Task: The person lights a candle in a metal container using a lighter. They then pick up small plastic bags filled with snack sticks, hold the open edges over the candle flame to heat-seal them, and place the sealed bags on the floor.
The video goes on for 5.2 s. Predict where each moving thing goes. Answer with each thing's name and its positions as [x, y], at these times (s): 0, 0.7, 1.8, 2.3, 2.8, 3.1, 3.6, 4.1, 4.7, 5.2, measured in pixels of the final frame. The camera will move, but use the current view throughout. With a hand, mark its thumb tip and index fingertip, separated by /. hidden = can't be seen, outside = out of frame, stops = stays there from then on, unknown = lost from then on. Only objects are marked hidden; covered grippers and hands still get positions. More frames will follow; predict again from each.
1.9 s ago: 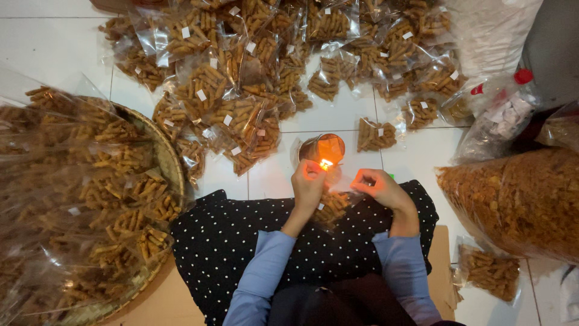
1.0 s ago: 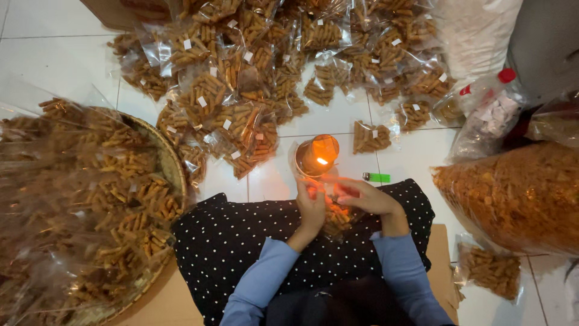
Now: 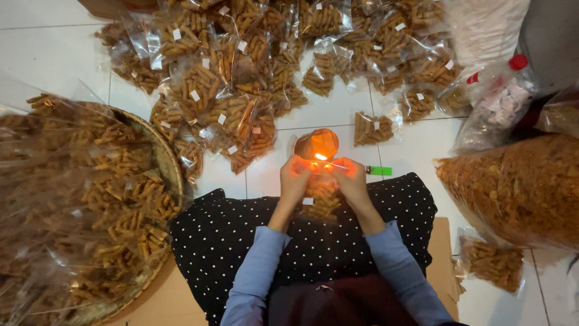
small clear bag of snack sticks: [321, 197] [318, 195] [314, 192] [312, 194] [328, 201] [328, 203] [337, 197] [421, 146] stops
small clear bag of snack sticks: hidden hidden hidden hidden hidden hidden hidden [145, 197] [149, 215] [278, 256]
left hand: [311, 167]/[308, 168] [306, 165]/[302, 168] [292, 168]/[292, 172] [290, 170]/[289, 174] [315, 183]/[315, 177] [316, 185]/[308, 189] [323, 192]/[318, 181] [168, 200]/[144, 197] [123, 213]/[122, 211] [267, 248]/[270, 239]
right hand: [329, 168]/[329, 167] [327, 166]/[336, 174] [325, 167]/[331, 168] [325, 168]/[329, 169] [347, 192]/[342, 179] [337, 198]/[334, 182] [361, 188]/[361, 185] [426, 158]/[426, 157] [358, 175]/[378, 152] [296, 234]/[291, 211]

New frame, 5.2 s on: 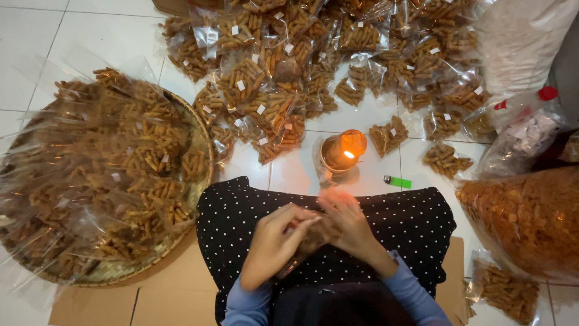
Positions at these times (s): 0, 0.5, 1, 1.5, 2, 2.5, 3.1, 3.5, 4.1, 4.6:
small clear bag of snack sticks: [309, 237] [337, 202] [336, 220] [335, 208] [346, 209] [342, 207] [340, 206] [342, 199] stops
left hand: [305, 221]/[308, 214] [340, 205]/[333, 163] [331, 183]/[336, 180] [334, 177]/[344, 172] [335, 185]/[344, 192] [329, 171]/[336, 177] [329, 188]/[324, 190] [345, 171]/[343, 174] [344, 167]/[339, 165] [343, 164]/[339, 163]
right hand: [323, 226]/[324, 200] [336, 219]/[338, 194] [368, 198]/[348, 182] [341, 206]/[353, 206] [377, 203]/[369, 210] [370, 187]/[375, 182] [355, 193]/[352, 194] [359, 172]/[359, 177] [361, 173]/[358, 174] [360, 169]/[358, 172]

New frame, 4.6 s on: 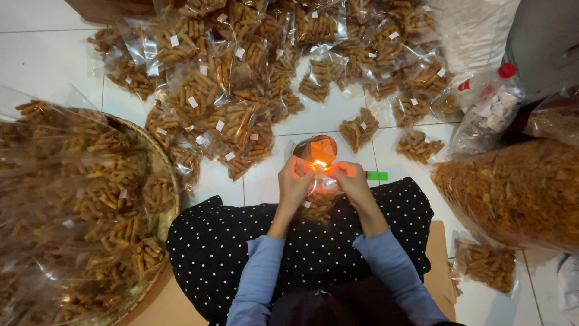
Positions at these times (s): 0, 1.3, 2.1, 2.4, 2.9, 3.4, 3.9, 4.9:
small clear bag of snack sticks: [318, 204] [325, 210] [315, 208] [316, 204] [315, 201] [312, 201] [308, 200] [307, 191]
left hand: [310, 171]/[306, 170] [319, 176]/[312, 176] [318, 178]/[309, 180] [313, 173]/[308, 176] [309, 172]/[306, 175] [306, 170]/[302, 172] [302, 165]/[298, 170] [291, 166]/[288, 176]
right hand: [329, 171]/[328, 174] [347, 192]/[350, 194] [332, 177]/[329, 177] [328, 171]/[328, 171] [327, 171]/[332, 177] stops

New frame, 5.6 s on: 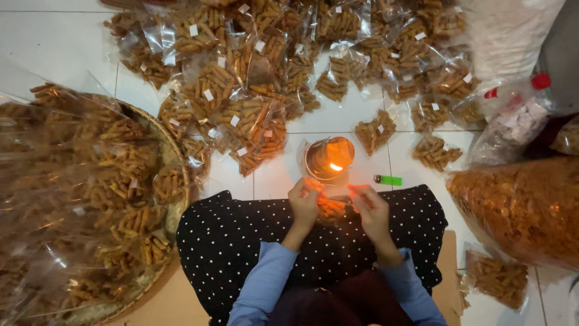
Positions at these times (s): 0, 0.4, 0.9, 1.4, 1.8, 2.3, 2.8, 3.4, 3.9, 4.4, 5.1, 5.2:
small clear bag of snack sticks: [330, 206] [331, 210] [334, 211] [387, 186] [423, 152] stops
small clear bag of snack sticks: [169, 184] [169, 184] [169, 184] [169, 184] [159, 190] [178, 191] [308, 282] [324, 230] [325, 236] [323, 240] [327, 210] [326, 209]
left hand: [318, 187]/[316, 192] [323, 192]/[320, 196] [329, 201]/[320, 207] [300, 195]/[295, 180] [185, 194]/[177, 182] [180, 211]/[177, 202] [318, 228]/[319, 226] [326, 202]/[332, 199] [309, 193]/[312, 202] [311, 212]/[307, 214] [330, 182]/[327, 183] [331, 179]/[327, 181]
right hand: [353, 195]/[349, 185] [352, 216]/[348, 198] [342, 220]/[345, 197] [437, 182]/[441, 181] [435, 184]/[447, 177] [346, 206]/[342, 198] [321, 289]/[298, 254] [345, 209]/[343, 211] [354, 201]/[359, 213] [333, 209]/[338, 213] [344, 178]/[345, 187] [345, 178]/[343, 186]

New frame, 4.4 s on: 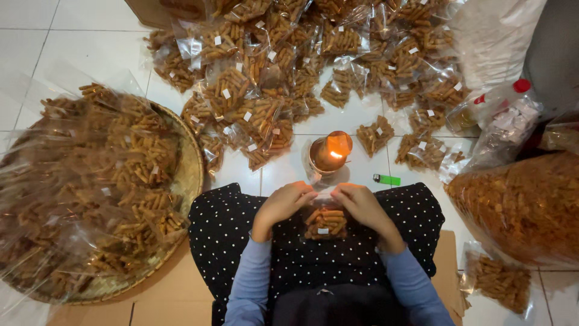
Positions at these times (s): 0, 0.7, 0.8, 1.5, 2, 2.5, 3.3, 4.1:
small clear bag of snack sticks: [325, 221] [329, 199] [328, 198] [331, 193] [336, 193] [340, 196] [344, 200] [332, 200]
left hand: [314, 195]/[311, 199] [332, 173]/[329, 175] [333, 171]/[329, 173] [329, 167]/[322, 168] [333, 167]/[326, 168] [334, 167]/[328, 167] [339, 168]/[333, 167] [336, 173]/[330, 173]
right hand: [334, 194]/[339, 199] [345, 170]/[346, 179] [346, 170]/[345, 178] [345, 169]/[343, 172] [353, 172]/[350, 173] [359, 177]/[360, 180] [367, 189]/[370, 191] [347, 179]/[347, 177]

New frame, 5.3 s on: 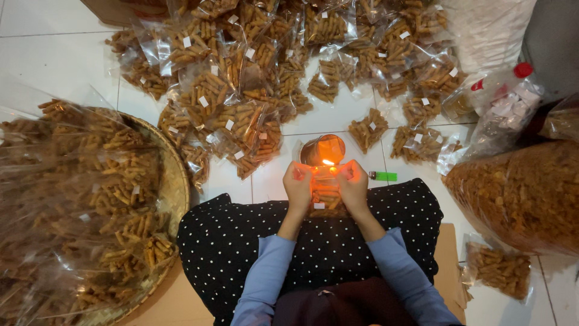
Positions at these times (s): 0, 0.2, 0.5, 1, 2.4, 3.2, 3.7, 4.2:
small clear bag of snack sticks: [325, 196] [324, 195] [323, 194] [320, 195] [334, 207] [364, 182] [413, 153] [413, 153]
left hand: [310, 170]/[308, 172] [308, 170]/[306, 173] [306, 170]/[304, 173] [300, 170]/[300, 174] [319, 189]/[313, 192] [309, 182]/[306, 171] [138, 172]/[90, 178] [127, 171]/[129, 177]
right hand: [335, 171]/[343, 176] [334, 171]/[340, 174] [335, 172]/[340, 173] [337, 172]/[338, 172] [351, 198]/[344, 179] [405, 173]/[407, 166] [402, 172]/[406, 167] [362, 180]/[357, 173]

